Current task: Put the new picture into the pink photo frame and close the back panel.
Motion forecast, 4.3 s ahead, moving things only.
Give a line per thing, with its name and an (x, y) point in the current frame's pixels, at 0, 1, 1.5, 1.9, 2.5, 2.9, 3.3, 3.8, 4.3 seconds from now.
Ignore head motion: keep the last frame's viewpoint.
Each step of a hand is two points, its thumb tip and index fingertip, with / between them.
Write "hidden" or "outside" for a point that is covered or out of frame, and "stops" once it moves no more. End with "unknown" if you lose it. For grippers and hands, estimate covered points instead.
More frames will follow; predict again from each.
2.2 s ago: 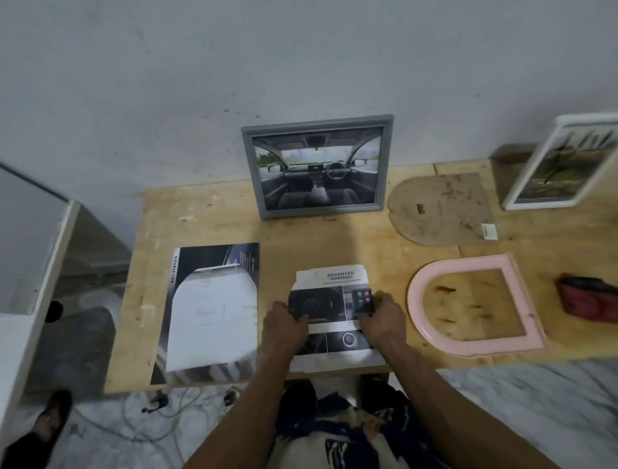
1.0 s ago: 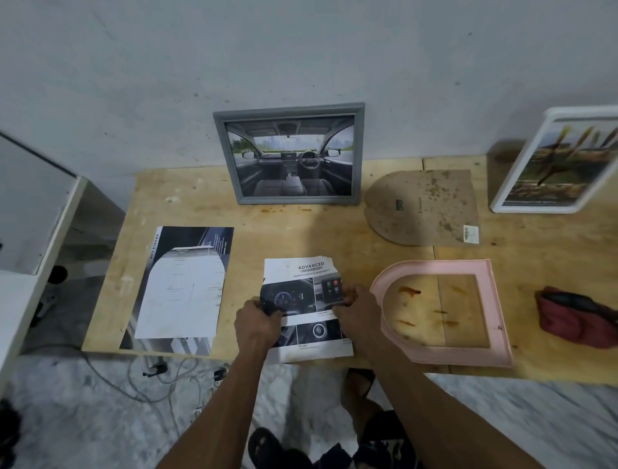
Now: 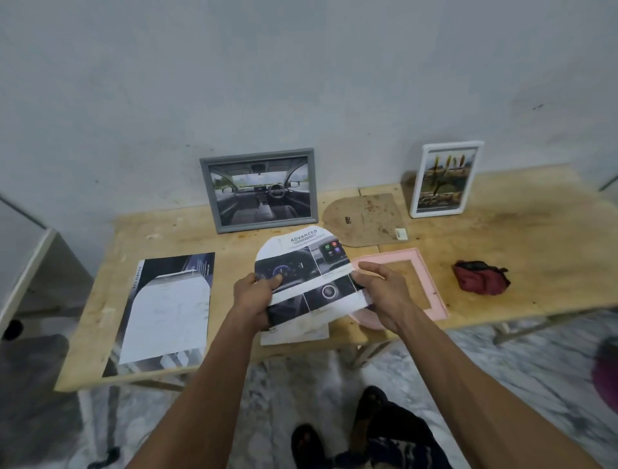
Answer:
arch-shaped car brochure picture: (309, 279) (383, 307) (377, 303) (375, 303) (383, 318) stops
brown arched back panel: (365, 219) (365, 219) (365, 219) (365, 219) (365, 219) (363, 219) (365, 219) (395, 265) (407, 288)
left hand: (285, 280)/(278, 280) (374, 297)/(358, 293) (371, 304)/(350, 291) (382, 308)/(356, 280) (366, 252)/(341, 250) (346, 227)/(331, 236) (344, 225)/(330, 225) (377, 281)/(359, 276) (372, 301)/(352, 294)
right hand: (351, 278)/(357, 267) (427, 284)/(430, 274) (429, 282)/(424, 270) (413, 302)/(404, 274) (405, 246)/(406, 235) (387, 225)/(398, 222) (394, 219)/(406, 217) (438, 265)/(445, 260) (442, 289)/(447, 267)

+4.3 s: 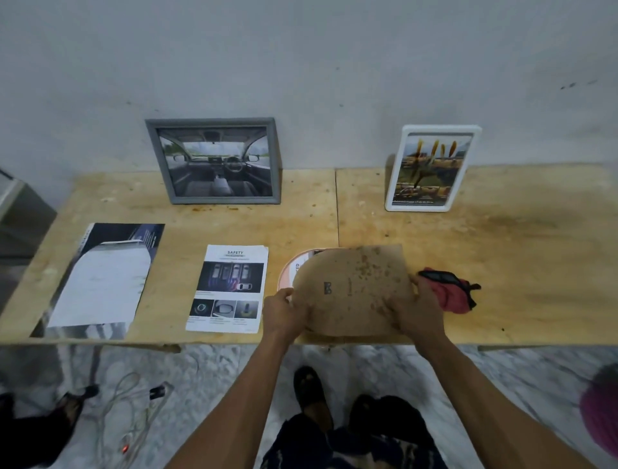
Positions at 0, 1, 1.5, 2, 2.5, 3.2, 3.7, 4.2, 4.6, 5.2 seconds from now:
arch-shaped car brochure picture: (295, 268) (295, 268) hidden hidden hidden hidden hidden hidden hidden (344, 250)
pink arched photo frame: (283, 273) (283, 273) (283, 273) (283, 273) (283, 273) (283, 273) (283, 273) (333, 289) (337, 268) (344, 252)
brown arched back panel: (353, 291) (346, 287) (335, 286) (334, 287) (334, 285) (336, 285) (334, 285) (335, 287) (337, 265) hidden
left hand: (305, 301)/(291, 289) (284, 286)/(286, 277) (294, 293)/(285, 280) (323, 312)/(295, 279) (326, 317)/(294, 279) (326, 320)/(300, 274) (324, 318)/(299, 273) (307, 289)/(282, 291) (291, 255)/(286, 259) (296, 255)/(301, 258)
right hand: (387, 299)/(403, 274) (381, 298)/(400, 278) (368, 296)/(387, 282) (354, 302)/(370, 274) (360, 297)/(383, 269) (361, 305)/(373, 278) (347, 308)/(359, 275) (353, 310)/(369, 281) (352, 303)/(348, 283) (386, 252)/(395, 235)

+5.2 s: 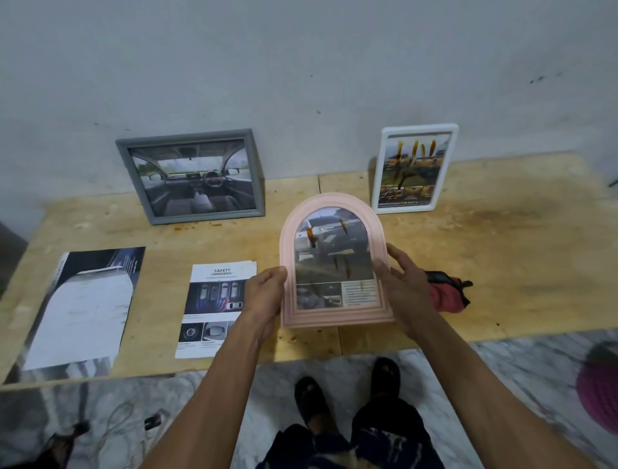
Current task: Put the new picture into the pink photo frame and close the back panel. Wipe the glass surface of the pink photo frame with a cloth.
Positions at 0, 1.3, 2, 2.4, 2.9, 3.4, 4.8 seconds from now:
arch-shaped car brochure picture: (333, 261) (336, 292) stops
pink arched photo frame: (334, 263) (337, 295) stops
red cloth with black trim: (446, 292) (446, 292) (426, 283) (385, 253) (342, 263) (311, 265) (349, 284)
left hand: (285, 270)/(290, 272) (303, 299)/(295, 296) (299, 297)/(292, 280) stops
right hand: (375, 260)/(383, 242) (394, 294)/(393, 279) (418, 292)/(425, 280) (388, 250)/(387, 249) (343, 269)/(354, 252) (315, 275)/(311, 257) (345, 295)/(353, 277)

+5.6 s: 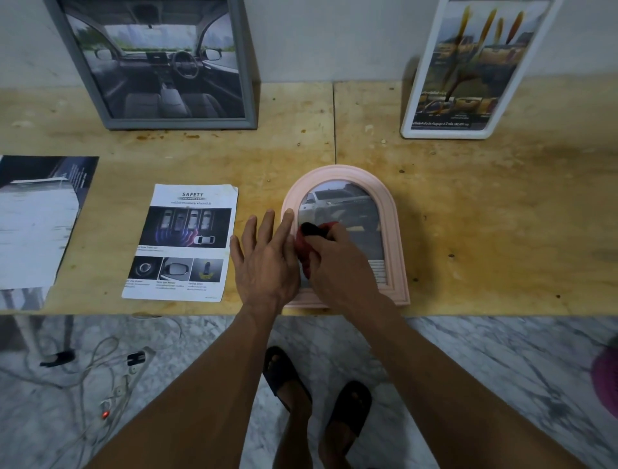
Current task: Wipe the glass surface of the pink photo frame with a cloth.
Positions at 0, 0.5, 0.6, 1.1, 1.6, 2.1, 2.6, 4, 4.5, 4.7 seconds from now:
red cloth with black trim: (312, 242) (359, 245) (354, 252) (317, 264) (358, 267) (355, 236) (320, 187) (333, 218) (350, 281) (366, 220)
right hand: (306, 249)/(300, 236) (371, 262)/(364, 243) (369, 274)/(365, 256) (310, 269)/(300, 260) (361, 281)/(360, 275) (364, 229)/(368, 224) (329, 179)/(335, 185) (334, 203)/(333, 197) (343, 262)/(341, 260) (359, 192)/(363, 189)

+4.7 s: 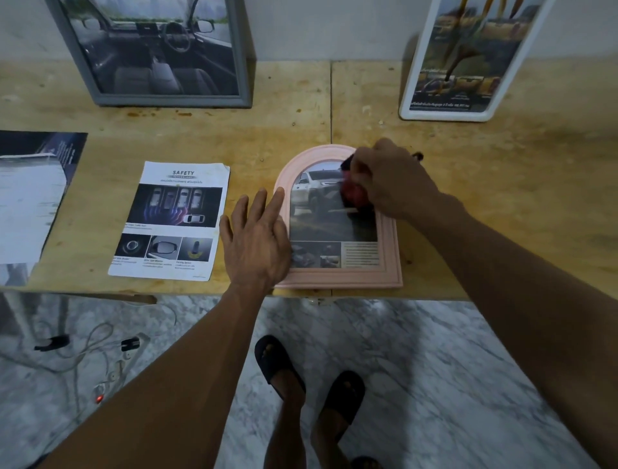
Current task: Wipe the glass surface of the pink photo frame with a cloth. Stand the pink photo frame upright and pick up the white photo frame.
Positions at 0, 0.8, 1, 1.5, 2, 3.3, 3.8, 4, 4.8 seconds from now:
arch-shaped car brochure picture: (333, 215) (333, 215) (333, 215) (333, 215) (333, 215) (339, 207) (297, 66) (303, 38) (329, 6)
pink arched photo frame: (334, 217) (334, 217) (334, 217) (334, 217) (334, 217) (339, 212) (300, 75) (306, 44) (329, 4)
red cloth with black trim: (354, 184) (336, 253) (302, 241) (360, 251) (446, 227) (446, 251) stops
left hand: (276, 216)/(275, 188) (279, 213)/(277, 188) (279, 216)/(277, 189) (279, 215)/(276, 189) (279, 214)/(277, 189) (254, 212)/(264, 231) (176, 75)/(183, 69) (201, 47)/(194, 35) (274, 21)/(265, 14)
right hand: (353, 169)/(357, 166) (336, 240)/(333, 243) (295, 255)/(298, 258) (364, 255)/(355, 252) (442, 225)/(455, 227) (427, 227)/(419, 211) (423, 96)/(427, 54) (410, 62)/(424, 29) (389, 19)/(391, 17)

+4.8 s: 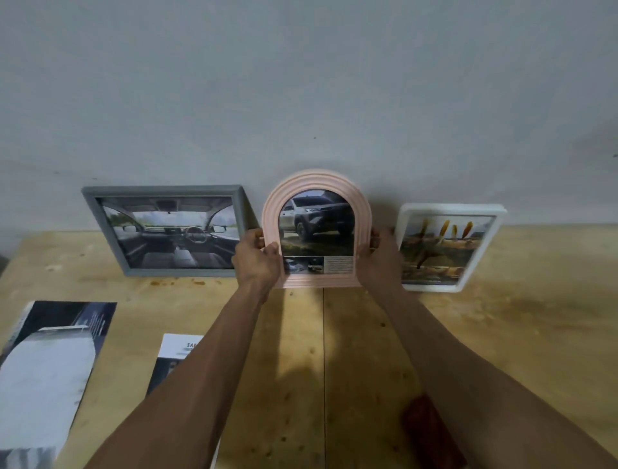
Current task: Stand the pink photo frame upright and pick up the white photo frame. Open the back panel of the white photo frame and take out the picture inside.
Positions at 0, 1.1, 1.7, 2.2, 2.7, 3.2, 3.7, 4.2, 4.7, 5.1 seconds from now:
white rectangular photo frame: (445, 248) (445, 248) (445, 248) (445, 248) (434, 247) (409, 290) (314, 384) (300, 416) (308, 428) (309, 400)
left hand: (274, 244)/(267, 233) (272, 239)/(266, 227) (286, 309)/(270, 293) (374, 295)/(370, 286) (404, 241)/(401, 241) (355, 276)/(365, 284) (212, 367)/(238, 384) (230, 414)/(226, 412) (245, 440)/(242, 448) (251, 407)/(249, 410)
right hand: (365, 243)/(367, 237) (356, 243)/(360, 234) (378, 320)/(384, 297) (484, 310)/(481, 293) (492, 249)/(478, 245) (484, 280)/(463, 287) (364, 422)/(353, 407) outside (361, 449)/(361, 440) (361, 420)/(367, 403)

